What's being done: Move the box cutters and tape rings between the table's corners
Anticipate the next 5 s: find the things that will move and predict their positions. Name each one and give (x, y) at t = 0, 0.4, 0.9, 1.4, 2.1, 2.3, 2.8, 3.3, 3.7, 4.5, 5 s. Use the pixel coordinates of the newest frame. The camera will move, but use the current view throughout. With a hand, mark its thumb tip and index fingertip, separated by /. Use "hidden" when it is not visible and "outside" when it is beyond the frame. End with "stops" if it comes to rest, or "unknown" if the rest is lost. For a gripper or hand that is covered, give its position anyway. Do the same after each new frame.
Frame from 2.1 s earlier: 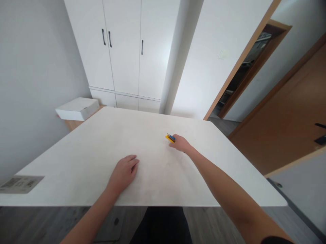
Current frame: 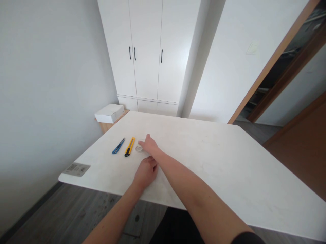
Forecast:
right hand: (140, 142)/(146, 138) (171, 155)/(169, 152) (214, 174)/(215, 164) (208, 178)/(210, 165) (209, 178)/(209, 165) (209, 178)/(209, 165) (209, 178)/(209, 166) (210, 178)/(209, 166) (209, 178)/(209, 166) (199, 163)/(197, 161) (141, 142)/(141, 136)

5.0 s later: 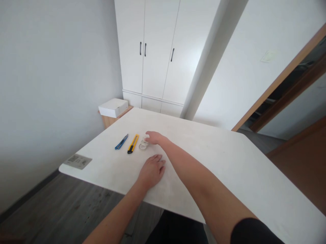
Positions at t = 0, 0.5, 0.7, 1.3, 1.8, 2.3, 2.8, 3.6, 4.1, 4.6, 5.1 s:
clear tape ring: (143, 147) (143, 147) (143, 147) (143, 147) hidden hidden hidden (191, 164) stops
clear tape ring: (144, 144) (144, 143) (143, 144) hidden hidden hidden hidden (191, 161) (191, 161) (189, 163) (190, 164)
clear tape ring: (146, 140) (144, 139) (144, 140) hidden hidden hidden hidden (191, 159) (192, 159) (190, 161) (191, 162)
right hand: (145, 140)/(146, 134) (141, 143)/(142, 138) (142, 146)/(141, 140) (142, 150)/(139, 143) (143, 150)/(138, 146) (143, 153)/(138, 147) (143, 151)/(138, 147) (193, 167)/(188, 159) (196, 170)/(188, 153) (192, 170)/(185, 159) (194, 168)/(188, 160)

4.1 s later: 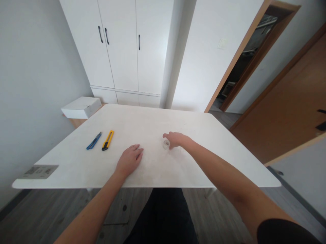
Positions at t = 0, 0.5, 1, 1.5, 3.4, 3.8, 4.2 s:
yellow box cutter: (108, 140) (108, 140) (108, 140) (108, 140) (121, 136) (204, 148) (213, 149)
clear tape ring: (166, 146) (165, 147) (166, 148) (208, 140) stops
clear tape ring: (166, 144) (165, 146) (166, 146) (208, 138) stops
clear tape ring: (167, 142) (165, 144) (166, 145) (208, 137) (211, 137) stops
right hand: (170, 150)/(163, 137) (167, 151)/(161, 143) (169, 149)/(164, 144) (210, 142)/(205, 137) (122, 140)/(124, 138) (209, 149)/(207, 149) (218, 150)/(214, 148)

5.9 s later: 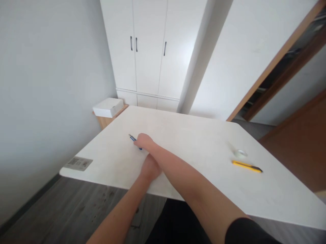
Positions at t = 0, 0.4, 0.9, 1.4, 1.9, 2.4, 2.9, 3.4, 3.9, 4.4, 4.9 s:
blue box cutter: (135, 141) (236, 168) (256, 177) (262, 179) stops
right hand: (136, 144)/(138, 143) (237, 170)/(231, 168) (259, 180)/(251, 173) (197, 165)/(198, 155) stops

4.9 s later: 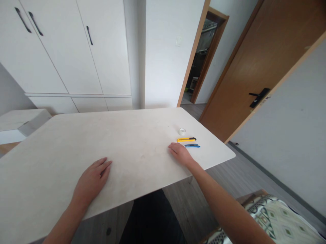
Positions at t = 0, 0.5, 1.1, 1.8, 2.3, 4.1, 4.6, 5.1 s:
yellow box cutter: (186, 140) (186, 140) (185, 141) (180, 130) (158, 133) (76, 142) (79, 155) (79, 155)
blue box cutter: (192, 146) (189, 145) (187, 142) (181, 129) (159, 131) (73, 140) (81, 146) (87, 152)
right hand: (170, 149)/(167, 149) (192, 145)/(187, 143) (189, 143)/(187, 140) (181, 135)/(181, 130) (158, 138)/(160, 134) (68, 145)/(81, 139) unknown

